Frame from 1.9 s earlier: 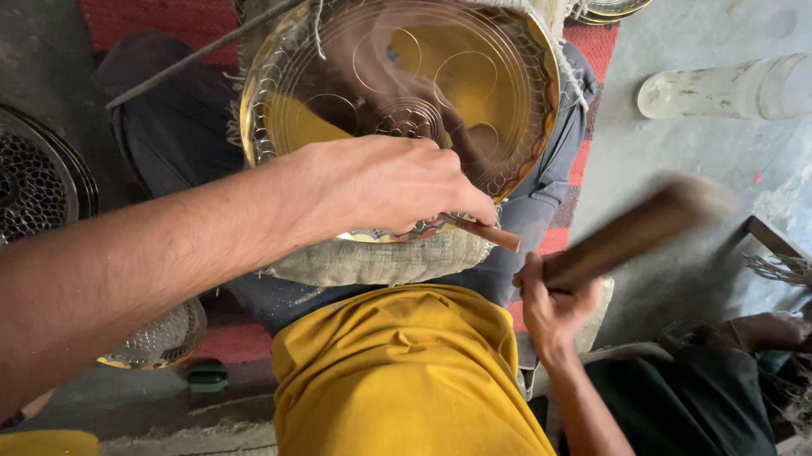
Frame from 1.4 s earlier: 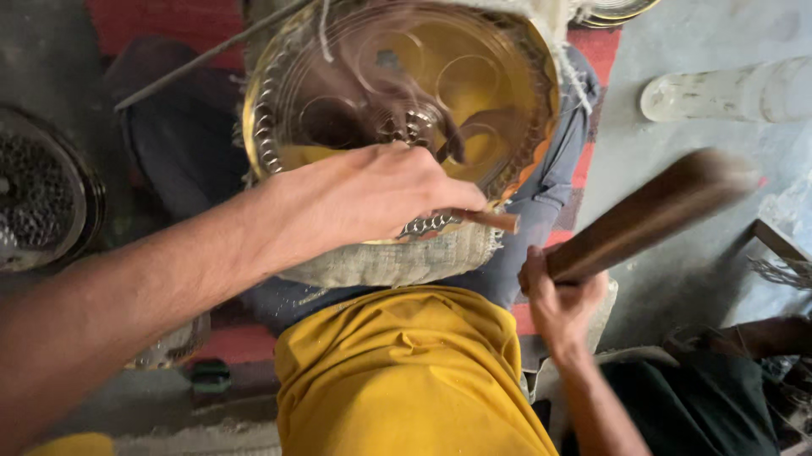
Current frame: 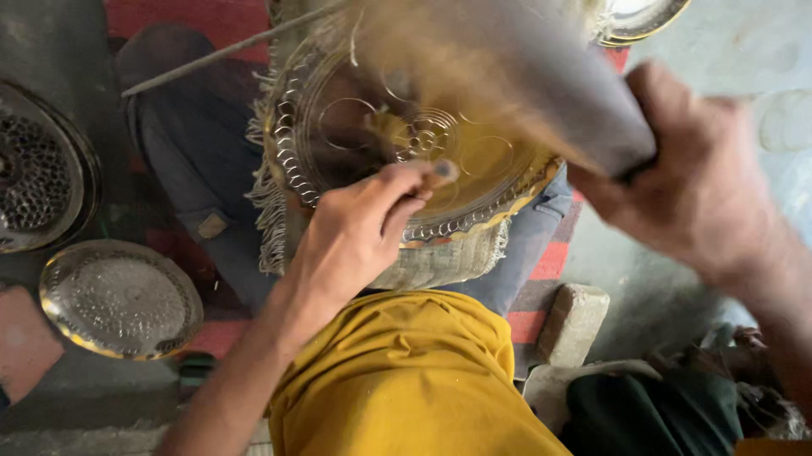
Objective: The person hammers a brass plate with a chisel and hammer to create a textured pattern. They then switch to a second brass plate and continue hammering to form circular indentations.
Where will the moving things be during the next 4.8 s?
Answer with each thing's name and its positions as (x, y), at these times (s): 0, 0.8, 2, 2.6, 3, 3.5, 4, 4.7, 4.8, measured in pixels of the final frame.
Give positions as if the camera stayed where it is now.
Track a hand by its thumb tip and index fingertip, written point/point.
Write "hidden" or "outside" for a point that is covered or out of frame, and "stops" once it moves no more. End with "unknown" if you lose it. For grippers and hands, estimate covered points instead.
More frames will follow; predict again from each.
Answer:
dark wooden mallet stick: (520, 76) (567, 217) (633, 163) (636, 174) (578, 107) (409, 141) (337, 139) (445, 125) (474, 84)
small wooden-handled chisel: (429, 180) (495, 225) (456, 191) (462, 209) (431, 182) (360, 192) (336, 197) (396, 174) (424, 174)
left hand: (420, 204)/(428, 172) (422, 213)/(499, 201) (415, 205)/(464, 175) (399, 209)/(463, 192) (396, 201)/(423, 166) (374, 206)/(349, 184) (372, 202)/(336, 184) (396, 198)/(401, 154) (411, 197)/(436, 156)
right hand: (569, 159)/(603, 130) (534, 254)/(559, 258) (554, 242)/(570, 240) (534, 238)/(560, 237) (555, 201)/(588, 177) (544, 136)/(549, 90) (499, 121)/(507, 56) (568, 156)/(585, 117) (563, 174)/(582, 140)

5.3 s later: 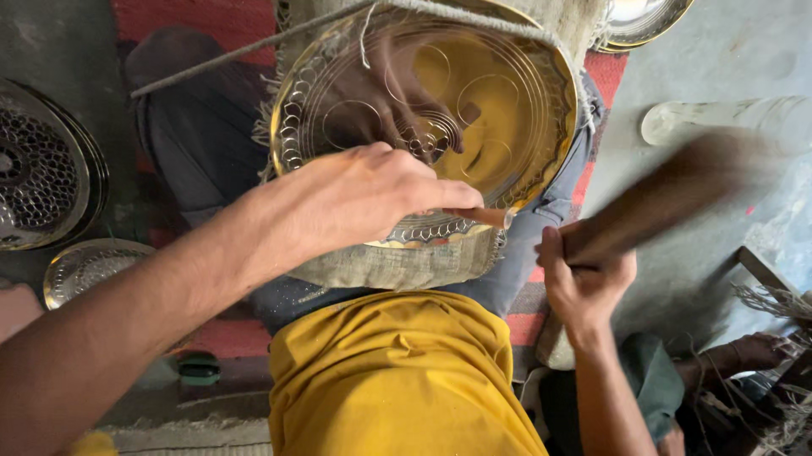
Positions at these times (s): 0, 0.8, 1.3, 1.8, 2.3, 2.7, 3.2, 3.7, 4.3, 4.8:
dark wooden mallet stick: (660, 196) (458, 143) (408, 110) (343, 151) (419, 85) (637, 112) (621, 254) (602, 211) (429, 141) (413, 131)
small wooden-handled chisel: (475, 214) (406, 186) (360, 191) (362, 192) (402, 181) (460, 196) (482, 236) (475, 220) (409, 190) (376, 193)
left hand: (404, 191)/(473, 195) (395, 205)/(406, 169) (387, 204)/(354, 176) (389, 200)/(367, 187) (404, 207)/(403, 171) (427, 205)/(471, 182) (423, 204)/(482, 214) (412, 198)/(474, 205) (405, 207)/(406, 178) (398, 206)/(378, 186)
right hand: (547, 229)/(555, 239) (561, 170)/(586, 139) (547, 122)/(551, 84) (513, 140)/(510, 103) (547, 156)/(563, 126) (549, 205)/(571, 199) (540, 236)/(544, 253) (527, 230)/(548, 247) (554, 180)/(577, 159) (550, 158)/(563, 126)

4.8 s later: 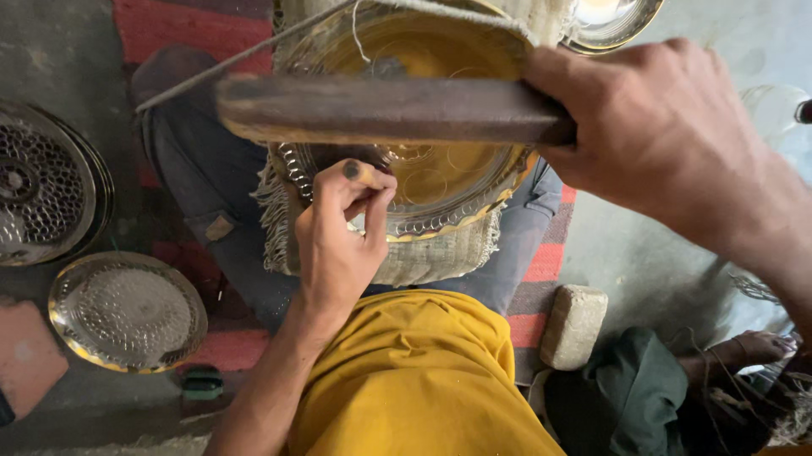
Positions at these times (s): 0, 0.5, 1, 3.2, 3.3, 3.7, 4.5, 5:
dark wooden mallet stick: (400, 110) (274, 61) (414, 141) (603, 98) (630, 90) (663, 94) (612, 105) (530, 127)
small wooden-handled chisel: (367, 177) (359, 180) (404, 177) hidden hidden outside (460, 168) (458, 170)
left hand: (390, 190)/(368, 168) (389, 187)/(369, 176) (407, 181)/(412, 149) unknown
right hand: (540, 129)/(551, 94) (507, 101)/(494, 53) (559, 132)/(585, 105) (490, 198)/(503, 191) (508, 189)/(521, 188) (514, 191)/(527, 196) (563, 193)/(578, 180) (559, 178)/(585, 168)

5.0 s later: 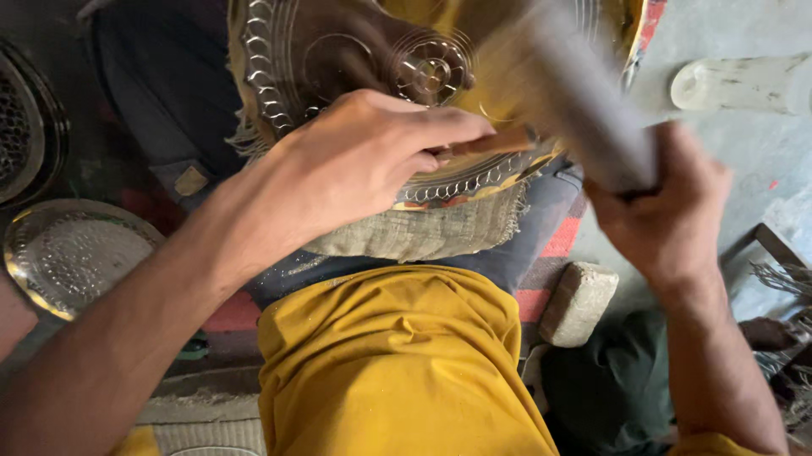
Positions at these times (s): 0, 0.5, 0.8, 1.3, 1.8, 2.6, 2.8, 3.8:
dark wooden mallet stick: (571, 95) (577, 40) (429, 88) (384, 30) (424, 93) (615, 79) (714, 138) (671, 54)
small wooden-handled chisel: (485, 143) (419, 128) (382, 146) (395, 136) (405, 148) (479, 169) (497, 183) (391, 157)
left hand: (426, 156)/(477, 125) (407, 162)/(416, 120) (401, 167)/(379, 131) (408, 156)/(394, 120) (413, 156)/(404, 125) (415, 178)/(470, 147) (423, 169)/(492, 161) (414, 173)/(396, 150)
right hand: (596, 159)/(630, 150) (607, 97)/(631, 36) (576, 81)/(577, 37) (589, 94)/(591, 31) (600, 75)/(616, 49) (600, 177)/(623, 169) (574, 217)/(593, 215) (636, 126)/(656, 107)

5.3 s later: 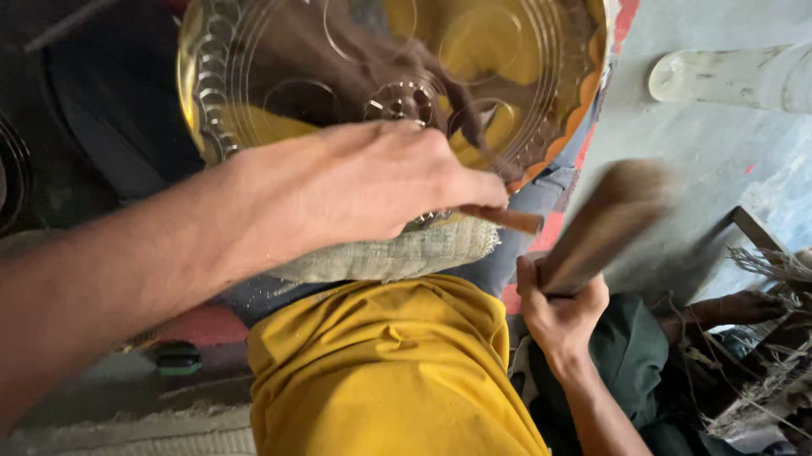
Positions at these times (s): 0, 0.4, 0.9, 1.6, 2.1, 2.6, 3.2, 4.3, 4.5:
dark wooden mallet stick: (603, 225) (680, 268) (556, 194) (475, 77) (406, 123) (529, 98) (570, 169) (594, 148) (635, 238)
small wooden-handled chisel: (499, 217) (495, 229) (483, 204) (350, 179) (379, 173) (445, 162) (491, 190) (436, 150) (449, 160)
left hand: (425, 201)/(498, 200) (437, 200)/(467, 206) (400, 187)/(478, 187) (381, 186)/(352, 169) (389, 174)/(378, 153) (419, 182)/(446, 142) (401, 186)/(483, 167) (403, 176)/(444, 127) (394, 171)/(449, 134)
right hand: (525, 262)/(534, 269) (546, 250)/(549, 262) (555, 239)/(587, 253) (608, 123)/(653, 101) (564, 82)/(601, 47) (600, 143)/(641, 114) (543, 216)/(567, 223) (549, 199)/(570, 194) (515, 208)/(533, 204)

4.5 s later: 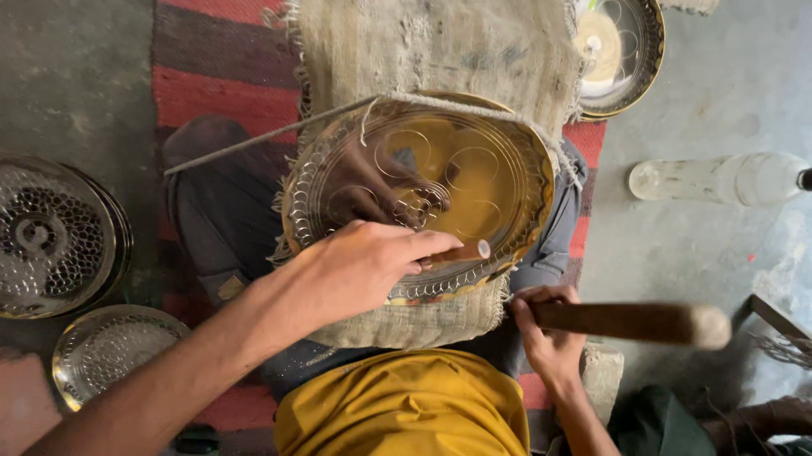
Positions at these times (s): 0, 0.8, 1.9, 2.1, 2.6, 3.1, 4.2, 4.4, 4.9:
dark wooden mallet stick: (628, 322) (654, 205) (366, 218) (317, 209) (317, 196) (464, 172) (617, 225) (537, 193) (380, 203)
small wooden-handled chisel: (457, 255) (464, 268) (351, 278) (348, 278) (378, 259) (442, 251) (470, 275) (441, 258) (367, 269)
left hand: (415, 264)/(456, 236) (403, 272)/(458, 254) (387, 279)/(357, 269) (385, 280)/(355, 275) (399, 274)/(379, 253) (429, 271)/(442, 246) (409, 272)/(462, 260) (414, 272)/(441, 244) (394, 275)/(370, 258)
right hand: (520, 296)/(534, 292) (547, 277)/(559, 285) (516, 204)/(485, 169) (505, 204)/(479, 153) (502, 220)/(498, 180) (551, 239)/(574, 216) (557, 286)/(590, 292) (572, 253)/(610, 250) (527, 216)/(539, 190)

